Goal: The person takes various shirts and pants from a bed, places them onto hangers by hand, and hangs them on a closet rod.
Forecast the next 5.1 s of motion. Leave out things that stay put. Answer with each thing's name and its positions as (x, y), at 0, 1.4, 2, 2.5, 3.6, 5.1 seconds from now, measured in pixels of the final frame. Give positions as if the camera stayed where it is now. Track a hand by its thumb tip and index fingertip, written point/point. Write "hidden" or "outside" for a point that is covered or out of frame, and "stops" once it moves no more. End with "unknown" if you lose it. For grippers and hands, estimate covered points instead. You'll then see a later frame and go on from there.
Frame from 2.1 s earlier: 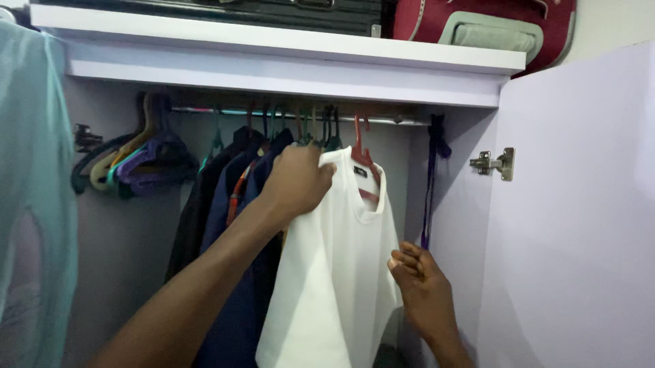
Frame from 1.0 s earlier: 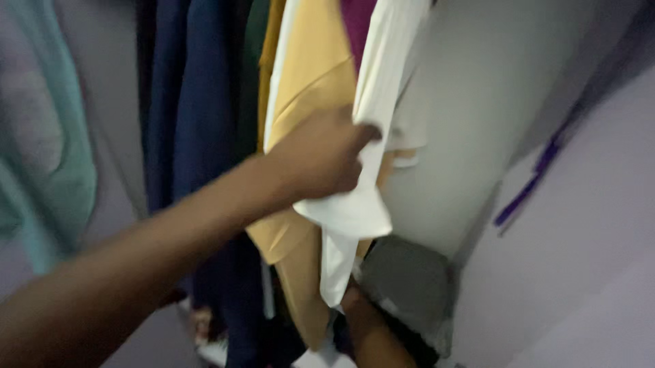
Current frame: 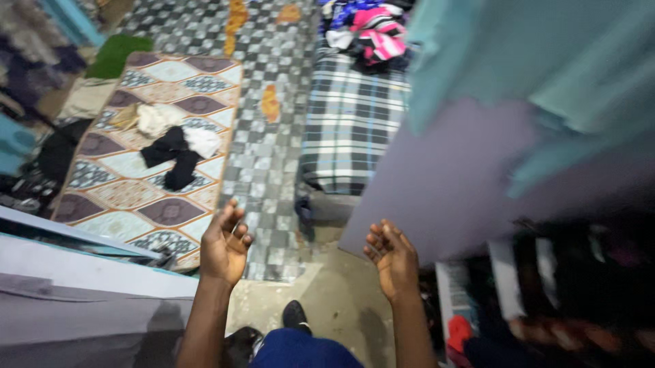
left hand: (226, 210)/(233, 203) outside outside outside outside outside
right hand: (390, 230)/(383, 223) outside outside outside outside outside

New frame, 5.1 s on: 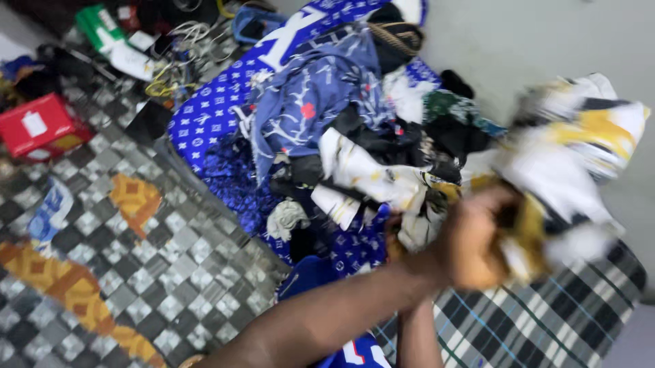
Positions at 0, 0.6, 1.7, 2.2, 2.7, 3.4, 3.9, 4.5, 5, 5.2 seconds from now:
white, black and yellow patterned shirt: (501, 184) (457, 258) outside outside outside outside outside outside outside outside
left hand: (537, 237)/(539, 209) (371, 258)/(378, 254) outside outside outside outside outside outside outside outside
right hand: (408, 223)/(402, 212) outside outside outside outside outside outside outside outside outside

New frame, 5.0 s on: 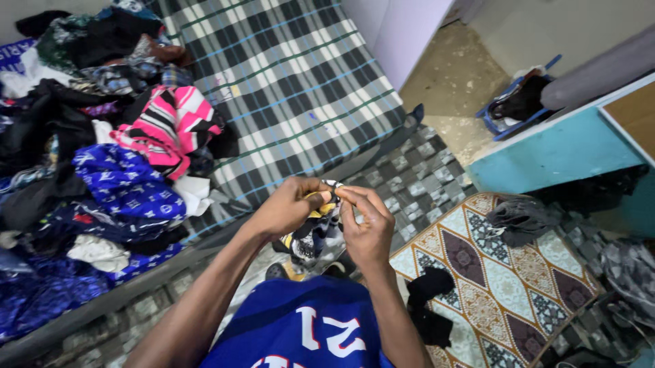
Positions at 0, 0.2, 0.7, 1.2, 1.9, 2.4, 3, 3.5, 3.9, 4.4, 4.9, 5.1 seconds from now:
white, black and yellow patterned shirt: (315, 227) (352, 218) (417, 190) (464, 101) (488, 24) outside outside outside outside outside outside outside
left hand: (329, 197)/(334, 200) (365, 182)/(364, 194) (448, 157)/(448, 159) (467, 118)/(459, 124) (507, 8)/(504, 17) outside outside outside outside outside outside outside
right hand: (345, 198)/(342, 189) (383, 185)/(376, 173) (428, 184)/(419, 180) (511, 91)/(511, 83) (509, 32)/(508, 27) outside outside outside outside outside outside outside

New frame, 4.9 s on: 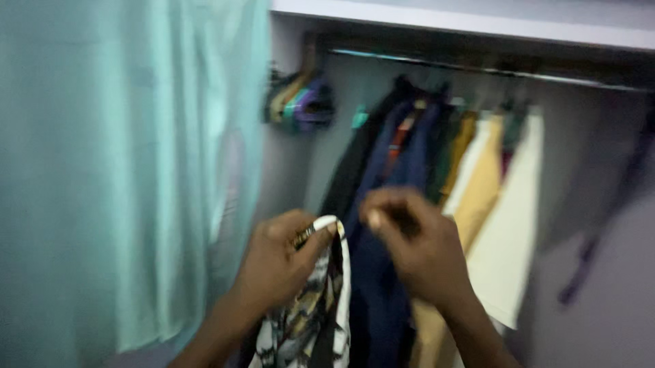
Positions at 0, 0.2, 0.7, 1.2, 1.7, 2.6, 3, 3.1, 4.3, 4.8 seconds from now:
white, black and yellow patterned shirt: (307, 307) (284, 296) (275, 292) (271, 346) outside outside outside outside outside outside
purple plastic hanger: (312, 102) (312, 102) (348, 125) (370, 179) outside outside outside outside outside outside
left hand: (330, 228)/(324, 230) (308, 213)/(297, 222) (293, 236)/(276, 255) (283, 270)/(278, 278) (318, 323)/(310, 330) outside outside outside outside outside
right hand: (375, 218)/(374, 209) (333, 122)/(337, 100) (347, 121)/(354, 124) (398, 222)/(413, 199) outside outside outside outside outside outside

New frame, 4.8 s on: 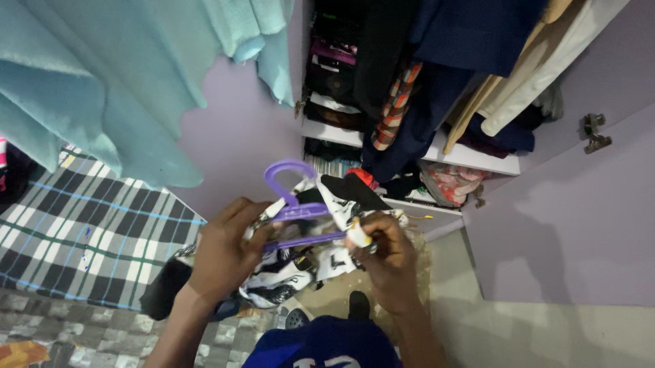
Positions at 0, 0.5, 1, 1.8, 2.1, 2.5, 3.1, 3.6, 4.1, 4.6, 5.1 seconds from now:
white, black and yellow patterned shirt: (302, 250) (317, 213) (311, 188) (389, 158) (439, 119) (403, 100) outside outside outside outside outside
purple plastic hanger: (299, 220) (278, 167) (256, 127) (452, 55) outside outside outside hidden hidden hidden hidden
left hand: (267, 222)/(266, 199) (250, 172)/(240, 142) (230, 136)/(216, 100) (424, 62)/(446, 9) outside outside outside unknown
right hand: (349, 247)/(363, 233) (416, 203)/(441, 172) (427, 226)/(434, 209) (564, 110)/(574, 69) (611, 52)/(618, 40) (562, 60)/(579, 50) outside outside outside outside outside

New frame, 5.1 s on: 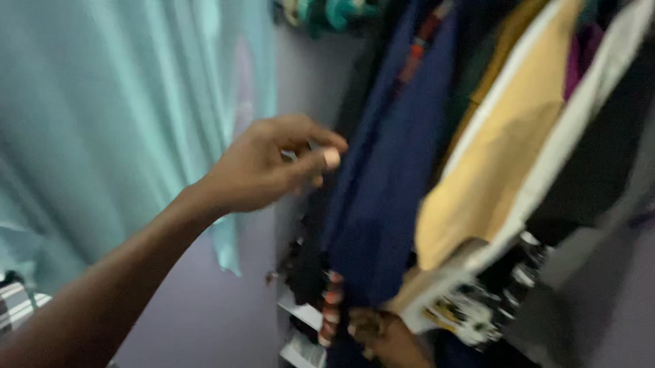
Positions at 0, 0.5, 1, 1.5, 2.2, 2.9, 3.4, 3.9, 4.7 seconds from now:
dark green plastic hanger: (231, 38) (231, 38) (231, 38) (283, 11) (298, 66) (284, 334) outside outside outside
left hand: (334, 163)/(341, 151) (145, 12)/(191, 26) outside/(127, 16) outside (118, 57)/(172, 83) outside outside unknown
right hand: (353, 312)/(343, 300) (266, 121)/(275, 94) (272, 66)/(288, 46) (239, 16)/(275, 28) (248, 101)/(268, 99) outside outside outside outside

